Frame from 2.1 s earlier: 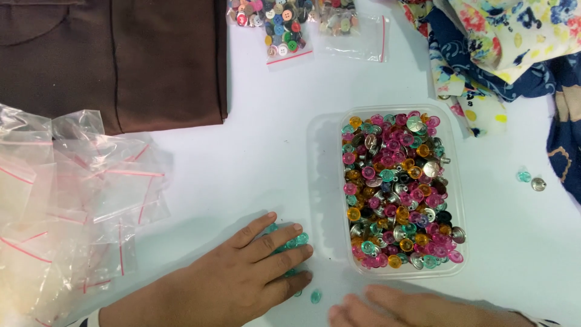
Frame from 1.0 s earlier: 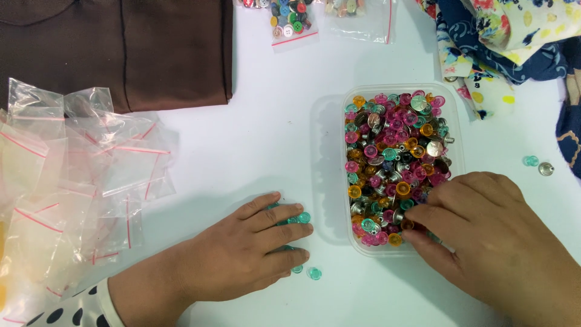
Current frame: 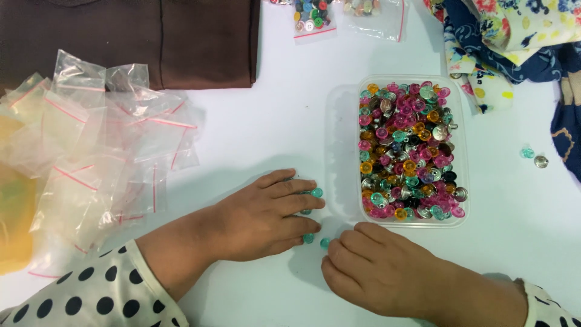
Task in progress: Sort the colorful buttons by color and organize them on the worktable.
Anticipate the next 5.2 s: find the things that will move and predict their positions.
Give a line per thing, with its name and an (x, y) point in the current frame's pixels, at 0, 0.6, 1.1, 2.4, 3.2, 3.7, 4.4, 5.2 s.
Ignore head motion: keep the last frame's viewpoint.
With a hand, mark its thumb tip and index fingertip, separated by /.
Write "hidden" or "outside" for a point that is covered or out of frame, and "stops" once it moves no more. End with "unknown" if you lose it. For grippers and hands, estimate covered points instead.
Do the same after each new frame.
left hand: (303, 239)/(311, 228) (300, 235)/(309, 228) (296, 229)/(303, 225) stops
right hand: (334, 262)/(330, 262) (335, 261)/(329, 257) (343, 276)/(331, 258) (351, 275)/(331, 250) (353, 275)/(330, 248) (353, 269)/(329, 248) (352, 268)/(329, 247) (356, 277)/(330, 249)

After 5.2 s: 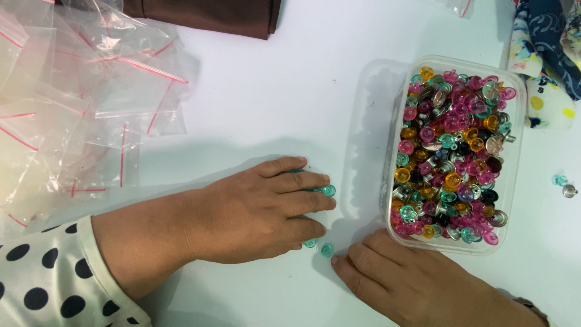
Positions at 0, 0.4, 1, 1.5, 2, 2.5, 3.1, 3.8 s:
right hand: (361, 297)/(336, 261) (359, 299)/(334, 262) (358, 305)/(334, 261) (358, 309)/(335, 261) (362, 296)/(338, 261) (360, 300)/(337, 261) (360, 293)/(339, 259) (352, 309)/(337, 256)

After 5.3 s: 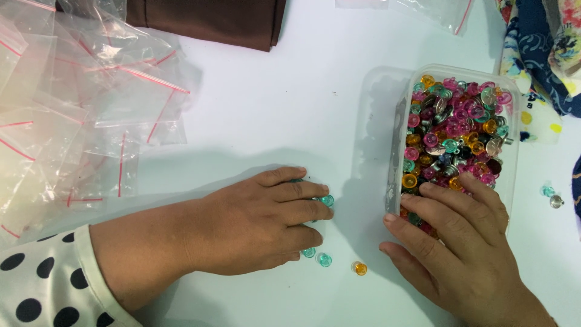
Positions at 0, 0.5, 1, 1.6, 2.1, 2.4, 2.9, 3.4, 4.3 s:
left hand: (298, 252)/(310, 242) (300, 249)/(312, 239) (296, 253)/(310, 242) (295, 257)/(309, 245) (291, 257)/(303, 243) (291, 257)/(302, 244) (295, 259)/(312, 250) (319, 267)/(335, 258) (454, 169)/(487, 126)
right hand: (383, 239)/(391, 222) (383, 239)/(390, 221) (385, 237)/(387, 224) (544, 196)/(549, 180) (427, 211)/(426, 142) (471, 138)/(475, 105) (527, 136)/(518, 116) (507, 159)/(517, 142) (490, 128)/(498, 120)

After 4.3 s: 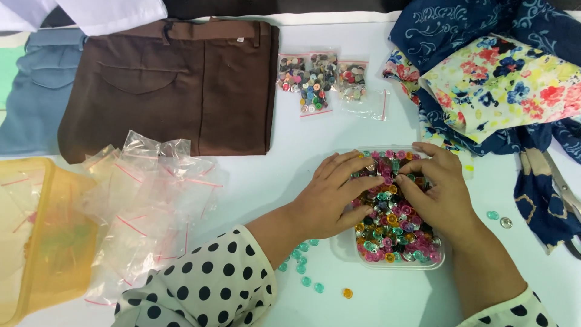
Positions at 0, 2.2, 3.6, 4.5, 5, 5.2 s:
left hand: (370, 209)/(379, 182) (298, 224)/(310, 214) (340, 207)/(350, 168) (346, 209)/(353, 182) stops
right hand: (399, 180)/(402, 174) (375, 181)/(383, 185) (346, 176)/(344, 174) (398, 171)/(396, 166) (406, 167)/(405, 162) (407, 164)/(407, 161)

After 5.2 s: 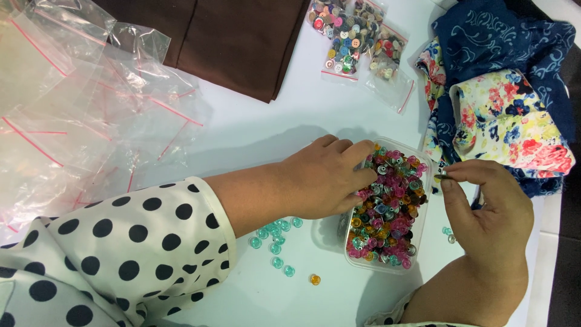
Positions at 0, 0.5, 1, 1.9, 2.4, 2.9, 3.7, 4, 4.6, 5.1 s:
dark metallic button: (442, 177) (391, 170) hidden hidden hidden hidden hidden hidden hidden hidden
right hand: (449, 179)/(452, 176) (399, 173)/(397, 169) (387, 178)/(382, 174) (415, 204)/(413, 186) (400, 194)/(400, 183) (396, 186)/(393, 182) (376, 196)/(386, 176) (381, 195)/(385, 180) (377, 197)/(385, 180) (374, 195)/(385, 180)

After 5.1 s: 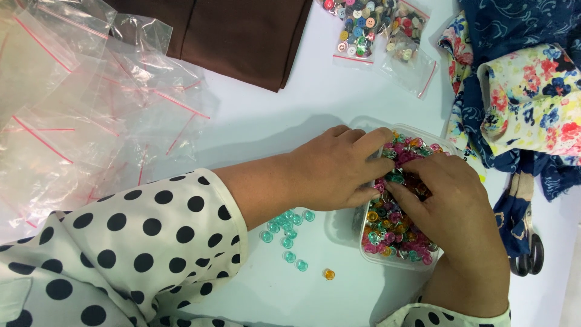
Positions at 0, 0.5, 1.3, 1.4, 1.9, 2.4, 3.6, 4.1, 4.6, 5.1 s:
right hand: (391, 187)/(402, 171) (391, 181)/(402, 171) (390, 179)/(402, 169) (390, 179)/(402, 170) (390, 178)/(402, 171) (390, 178)/(402, 169) (388, 173)/(401, 169) (385, 169)/(397, 169) (387, 176)/(398, 171) (392, 183)/(397, 177)

